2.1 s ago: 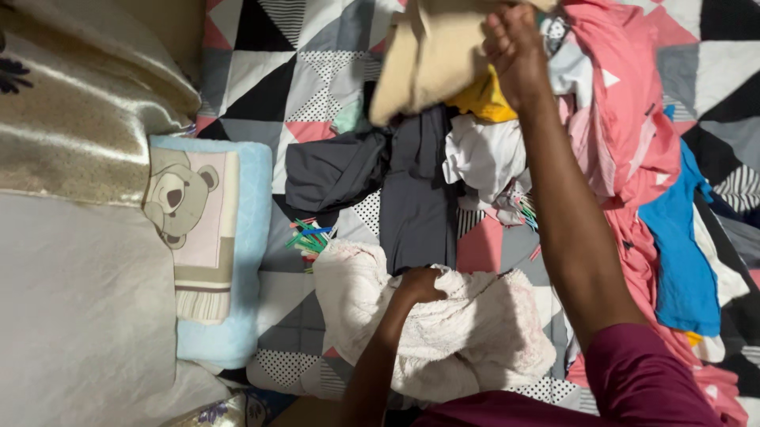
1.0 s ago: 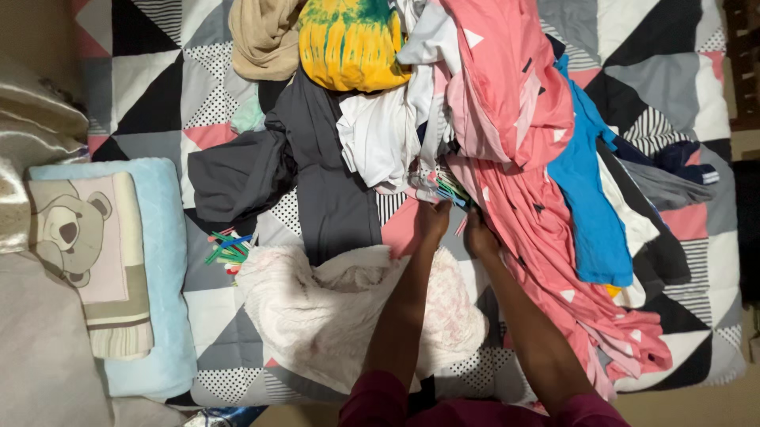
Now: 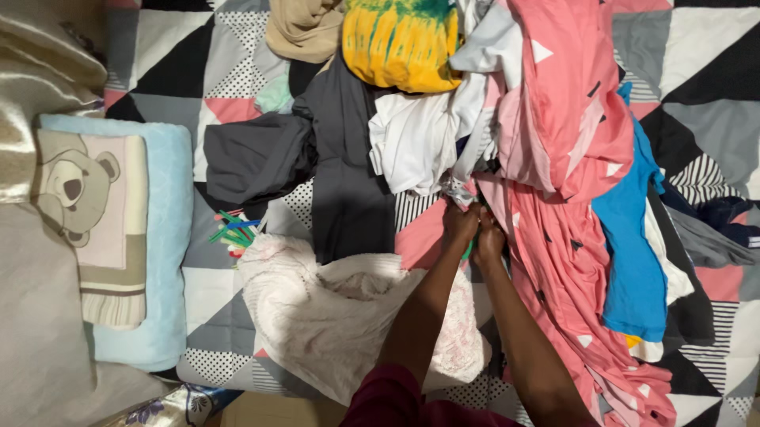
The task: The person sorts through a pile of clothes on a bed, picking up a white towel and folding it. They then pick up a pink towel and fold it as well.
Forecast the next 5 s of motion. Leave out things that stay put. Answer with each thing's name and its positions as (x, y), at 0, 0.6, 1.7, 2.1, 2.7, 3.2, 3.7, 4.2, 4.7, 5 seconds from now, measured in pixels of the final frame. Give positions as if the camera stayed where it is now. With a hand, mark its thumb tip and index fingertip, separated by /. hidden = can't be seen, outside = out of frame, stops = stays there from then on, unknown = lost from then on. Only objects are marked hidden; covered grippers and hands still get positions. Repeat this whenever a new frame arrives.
large bunch of colorful clothespins: (473, 231) (292, 205) (255, 225) stops
bundle of mixed clothes: (582, 196) (582, 196) (581, 211) (587, 199) (591, 204) (449, 79) (360, 22) (352, 20) outside outside
light pink cloth: hidden hidden hidden hidden hidden (505, 326) (394, 221) (394, 221) (394, 221) (340, 155)
left hand: (477, 205)/(470, 205) (288, 209)/(287, 202) (544, 243)/(522, 213) (536, 217)/(516, 193) (511, 223)/(518, 213) (352, 87)/(318, 50) (342, 133)/(312, 91) (344, 116)/(322, 84) (321, 41)/outside (381, 202)/(384, 168)
right hand: (484, 208)/(479, 206) (296, 218)/(296, 206) (608, 231)/(687, 203) (628, 212)/(682, 173) (634, 260)/(644, 244) (497, 49)/(526, 35) (336, 92)/(356, 35) (399, 94)/(389, 75) (379, 34)/(379, 11) (388, 62)/(380, 22)

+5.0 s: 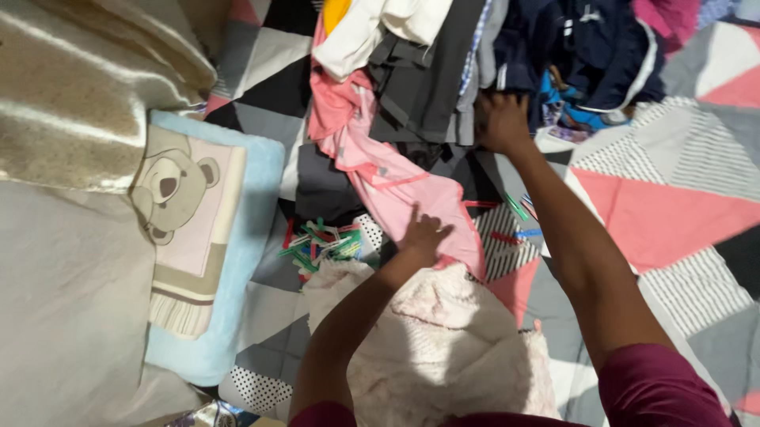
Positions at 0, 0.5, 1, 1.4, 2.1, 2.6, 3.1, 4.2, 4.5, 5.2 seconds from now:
white and pale pink towel: (433, 344) (433, 344) (422, 357) (440, 371) (427, 345) (420, 363) (415, 343) (494, 413) outside (512, 327)
bundle of mixed clothes: (481, 59) (499, 111) stops
light pink cloth: (410, 202) (372, 188) (368, 249) stops
small bunch of colorful clothespins: (513, 221) (553, 235) (476, 204) (458, 275) stops
pink clothespin: (537, 326) (537, 326) (537, 326) (537, 326) (540, 330) (512, 336) (450, 306) (486, 378) stops
left hand: (441, 257)/(451, 225) (380, 195)/(375, 193) (452, 287)/(433, 262) (458, 311)/(448, 287) (463, 371)/(453, 352) (410, 344)/(403, 333) (362, 350)/(336, 358) (394, 382)/(391, 357) (380, 337)/(383, 316) (433, 340)/(409, 321)
right hand: (479, 131)/(482, 95) (582, 232)/(603, 226) (444, 194)/(451, 181) (480, 313)/(488, 278) (522, 318)/(530, 308) (499, 295)/(500, 292) (432, 285)/(451, 246) (612, 401)/(586, 384) outside (483, 425)/(490, 391)

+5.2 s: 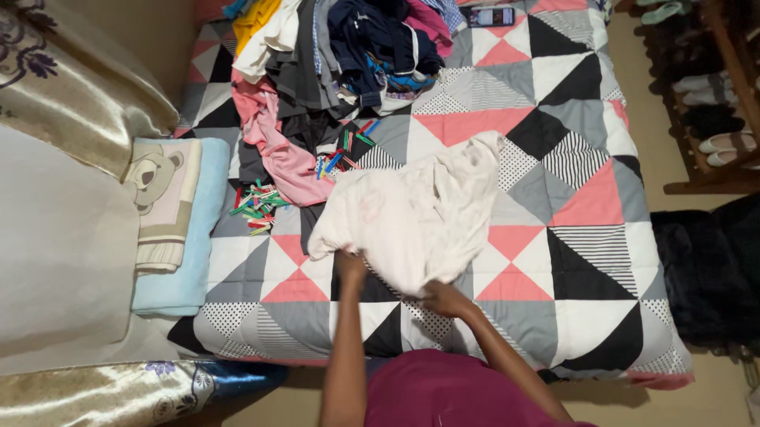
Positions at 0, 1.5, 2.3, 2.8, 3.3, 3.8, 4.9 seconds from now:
white and pale pink towel: (410, 213) (399, 240) (454, 152) (447, 223) (458, 216) (449, 216) (436, 226)
left hand: (366, 247)/(349, 242) (352, 290)/(355, 276) (324, 218)/(315, 199) (358, 277)/(353, 275) (357, 263)/(374, 255) (303, 268)/(314, 251) (369, 290)/(378, 289)
right hand: (418, 306)/(421, 286) (450, 216)/(431, 212) (534, 137)/(528, 117) (511, 258)/(505, 259) (471, 246)/(447, 242) (566, 230)/(555, 211) (512, 230)/(502, 224)

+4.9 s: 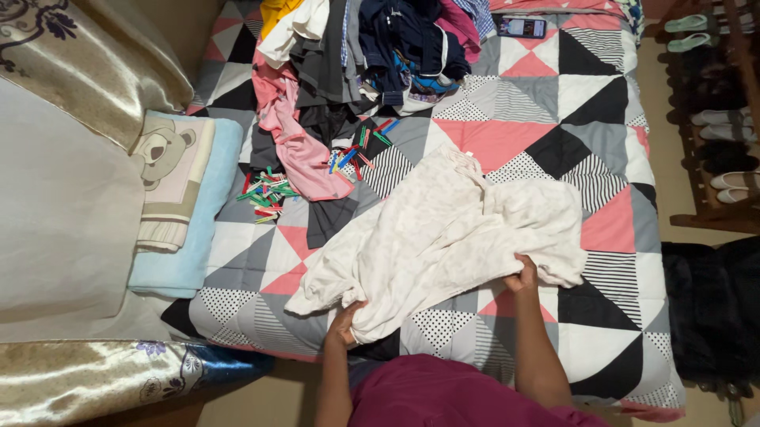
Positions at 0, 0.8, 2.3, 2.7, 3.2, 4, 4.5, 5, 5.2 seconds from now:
white and pale pink towel: (439, 237) (428, 244) (426, 222) (437, 215) (439, 215) (451, 215) (434, 215) (454, 219) (452, 219)
left hand: (367, 296)/(376, 295) (341, 270)/(352, 263) (275, 282)/(282, 268) (273, 273)/(280, 258) (270, 280)/(262, 265) (416, 318)/(422, 298) (411, 316)/(410, 308) (407, 291)/(397, 274) (383, 293)/(375, 273)
right hand: (515, 248)/(505, 241) (502, 261)/(482, 259) (594, 289)/(566, 291) (565, 271)/(561, 279) (601, 263)/(588, 261) (449, 307)/(443, 290) (433, 278)/(437, 270) (511, 259)/(534, 245) (510, 252)/(535, 244)

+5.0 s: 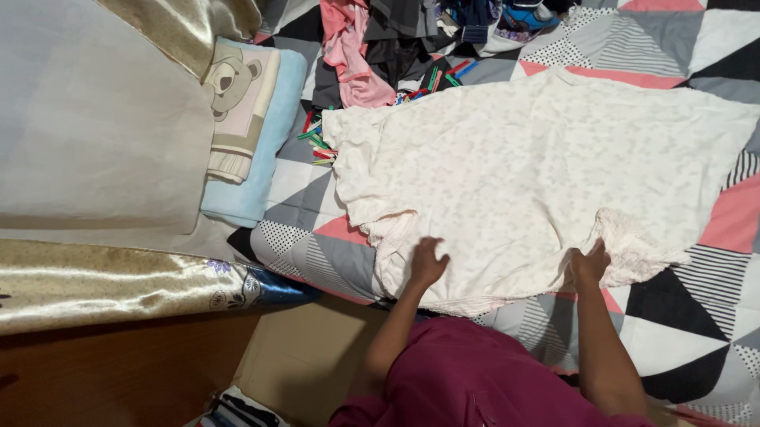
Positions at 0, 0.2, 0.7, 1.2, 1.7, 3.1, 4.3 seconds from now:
white and pale pink towel: (517, 190) (515, 190) (501, 188) (512, 180) (517, 178) (517, 183) (513, 184)
left hand: (450, 257)/(443, 238) (425, 255)/(420, 233) (397, 221)/(372, 219) (480, 270)/(480, 255) (461, 238)/(471, 251) (477, 233)/(462, 237) (477, 231)/(457, 237)
right hand: (572, 244)/(604, 233) (573, 236)/(605, 231) (563, 218)/(594, 213) (498, 218)/(498, 212) (486, 238)/(488, 223) (474, 239)/(479, 224) (473, 240)/(476, 227)

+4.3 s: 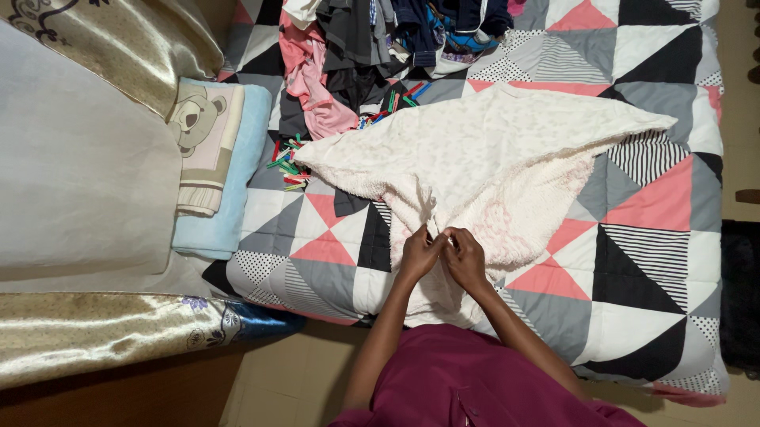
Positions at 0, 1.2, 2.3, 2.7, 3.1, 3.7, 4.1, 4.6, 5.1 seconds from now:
white and pale pink towel: (475, 184) (477, 184) (468, 177) (455, 178) (454, 173) (449, 160) (496, 174) (465, 190) (459, 185)
left hand: (449, 232)/(433, 241) (440, 232)/(426, 226) (436, 214)/(419, 199) (410, 191)/(406, 172) (398, 179)/(394, 162) (349, 155)/(345, 138) (323, 183)/(327, 179) (365, 203)/(352, 187) (443, 237)/(449, 220)
right hand: (446, 241)/(448, 228) (441, 253)/(437, 244) (454, 253)/(459, 230) (460, 257)/(468, 242) (458, 274)/(464, 266) (546, 240)/(540, 234) (714, 205)/(709, 201) (565, 214)/(566, 203) (472, 241)/(480, 215)

